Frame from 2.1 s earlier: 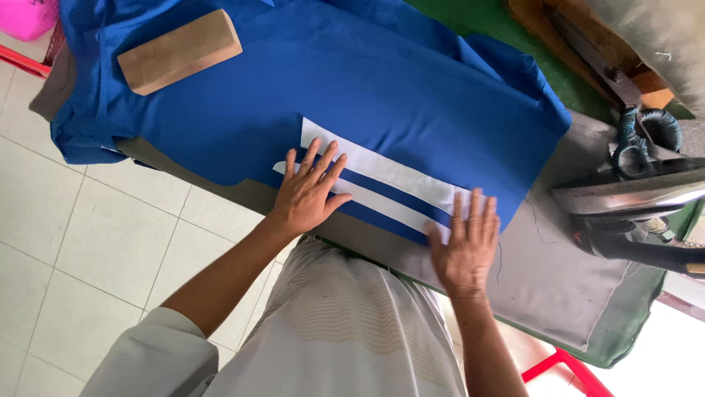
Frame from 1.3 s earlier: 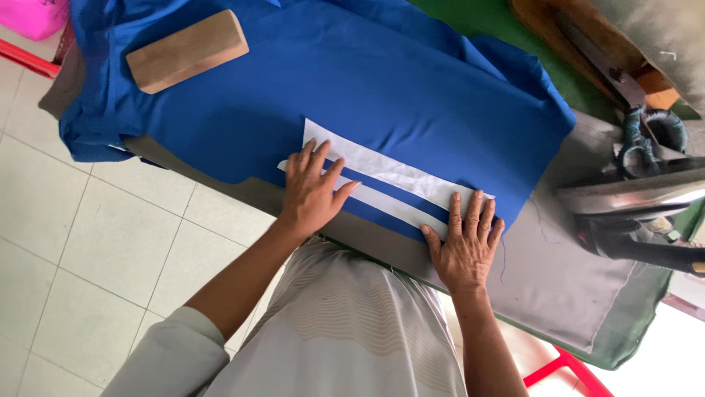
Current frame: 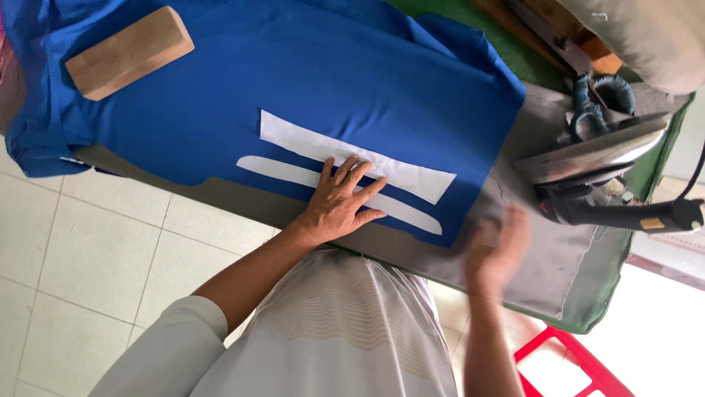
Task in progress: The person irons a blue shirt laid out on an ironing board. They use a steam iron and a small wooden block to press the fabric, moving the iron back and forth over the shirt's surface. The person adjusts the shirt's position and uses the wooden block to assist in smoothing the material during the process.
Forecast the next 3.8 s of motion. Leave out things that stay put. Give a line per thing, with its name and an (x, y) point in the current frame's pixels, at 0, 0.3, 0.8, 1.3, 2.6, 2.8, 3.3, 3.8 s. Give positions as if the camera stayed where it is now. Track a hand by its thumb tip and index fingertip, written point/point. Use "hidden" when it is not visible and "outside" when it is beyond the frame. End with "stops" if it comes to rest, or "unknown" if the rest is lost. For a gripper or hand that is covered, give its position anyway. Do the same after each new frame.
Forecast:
black and silver steam iron: (597, 180) (601, 181) (487, 226) (441, 205) (390, 178) (418, 187) (418, 187) (416, 140)
left hand: (384, 212)/(389, 178) (385, 216)/(383, 180) (384, 219)/(382, 181) (381, 211)/(379, 173) (322, 172)/(303, 133) stops
right hand: (486, 222)/(507, 207) (591, 215)/(605, 201) (502, 205)/(505, 218) (430, 195)/(460, 200) (361, 166)/(395, 167) (399, 172)/(432, 175) (398, 179)/(431, 176) (390, 100)/(425, 113)

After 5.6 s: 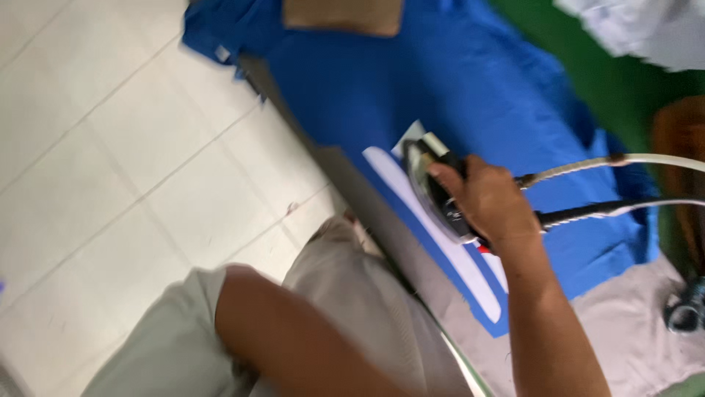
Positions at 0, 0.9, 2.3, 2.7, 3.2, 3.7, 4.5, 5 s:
black and silver steam iron: (446, 195) (411, 137) (440, 153) (444, 136) (421, 151) (415, 141) (418, 160) (405, 144)
right hand: (433, 169)/(462, 186) (387, 98)/(422, 120) (426, 115)/(456, 139) (443, 77)/(463, 115) (412, 92)/(435, 125) (406, 82)/(431, 119) (428, 99)/(423, 143) (412, 82)/(416, 119)

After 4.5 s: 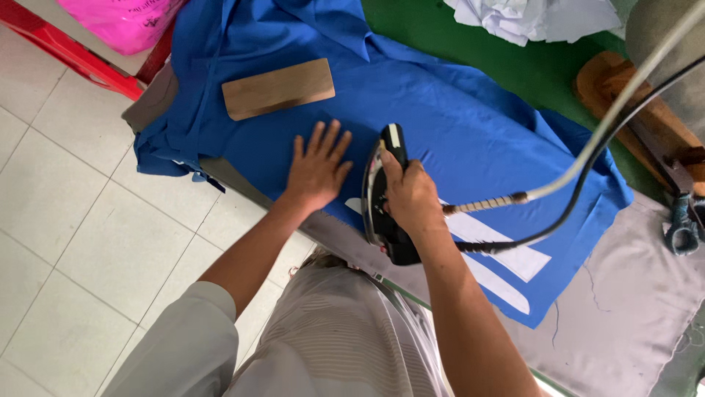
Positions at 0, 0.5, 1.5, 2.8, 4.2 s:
black and silver steam iron: (391, 201) (373, 188) (403, 180) (435, 206) (378, 199)
left hand: (350, 164)/(350, 136) (338, 155)/(335, 127) (363, 158)/(375, 132) (370, 167)/(371, 136) (324, 160)/(328, 134)
right hand: (378, 149)/(389, 183) (356, 137)/(372, 162) (417, 132)/(410, 174) (436, 162)/(442, 192) (332, 194)/(360, 201)

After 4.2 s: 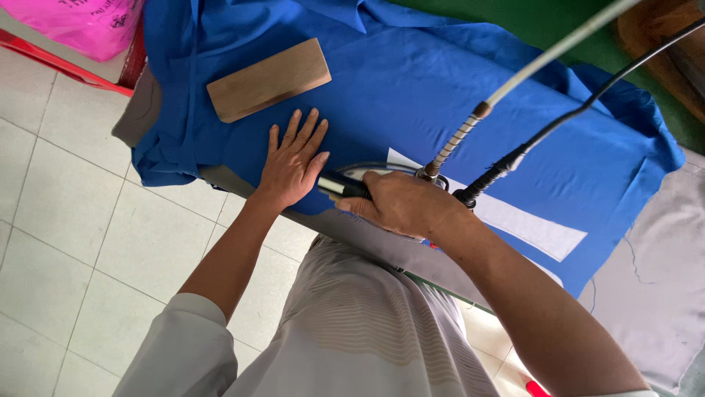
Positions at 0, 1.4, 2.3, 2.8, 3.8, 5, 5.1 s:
black and silver steam iron: (391, 201) (425, 179) (401, 197) (388, 208) (418, 180) (503, 211) (509, 219)
left hand: (327, 154)/(328, 124) (346, 162)/(337, 130) (340, 165)/(339, 134) (334, 160)/(335, 133) (346, 170)/(337, 134) (377, 169)/(370, 130) (377, 169)/(370, 131)
right hand: (340, 204)/(371, 201) (406, 139)/(430, 162) (357, 188)/(386, 191) (339, 220)/(371, 211) (389, 155)/(419, 165) (511, 165)/(510, 203) (513, 175)/(513, 216)

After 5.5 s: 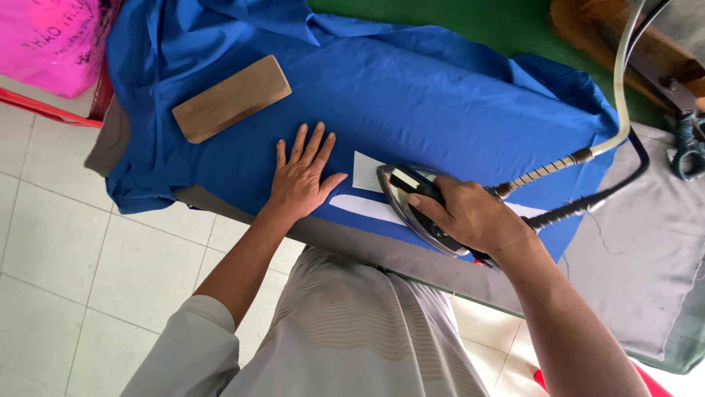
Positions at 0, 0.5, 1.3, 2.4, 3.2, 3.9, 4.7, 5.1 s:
black and silver steam iron: (433, 212) (390, 192) (387, 193) (557, 232) (518, 166) (419, 168) (390, 180) (442, 201)
rectangular wooden block: (231, 99) (231, 99) (231, 99) (414, 190) (334, 117) (278, 117) stops
left hand: (345, 176)/(334, 136) (338, 179)/(324, 134) (279, 119)/(264, 84) (428, 217)/(456, 186) (364, 139)/(368, 94) (310, 128)/(295, 86) stops
right hand: (410, 195)/(434, 208) (362, 164)/(391, 180) (351, 154)/(381, 171) (546, 234)/(563, 221) (494, 151)/(508, 146) (394, 166)/(397, 162) (366, 176)/(372, 171) (418, 206)/(427, 195)

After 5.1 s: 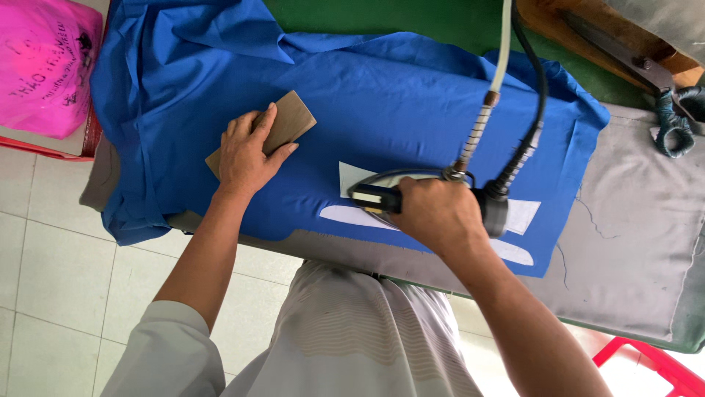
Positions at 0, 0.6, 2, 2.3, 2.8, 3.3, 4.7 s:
black and silver steam iron: (424, 203) (489, 206) (518, 215) (435, 198) (421, 216) (510, 222) (526, 223)
rectangular wooden block: (261, 137) (343, 182) (358, 179) (307, 164) (317, 167) stops
left hand: (292, 144)/(274, 106) (368, 207)/(384, 170) (390, 200)/(391, 155) (346, 172)/(327, 128) (548, 275)/(552, 242) (612, 276)/(576, 227) (602, 39)/(538, 19)
right hand: (401, 210)/(409, 198) (469, 197)/(487, 189) (492, 230)/(502, 210) (397, 208)/(421, 193) (383, 226)/(402, 198) (473, 228)/(485, 198) (484, 215)/(473, 196)

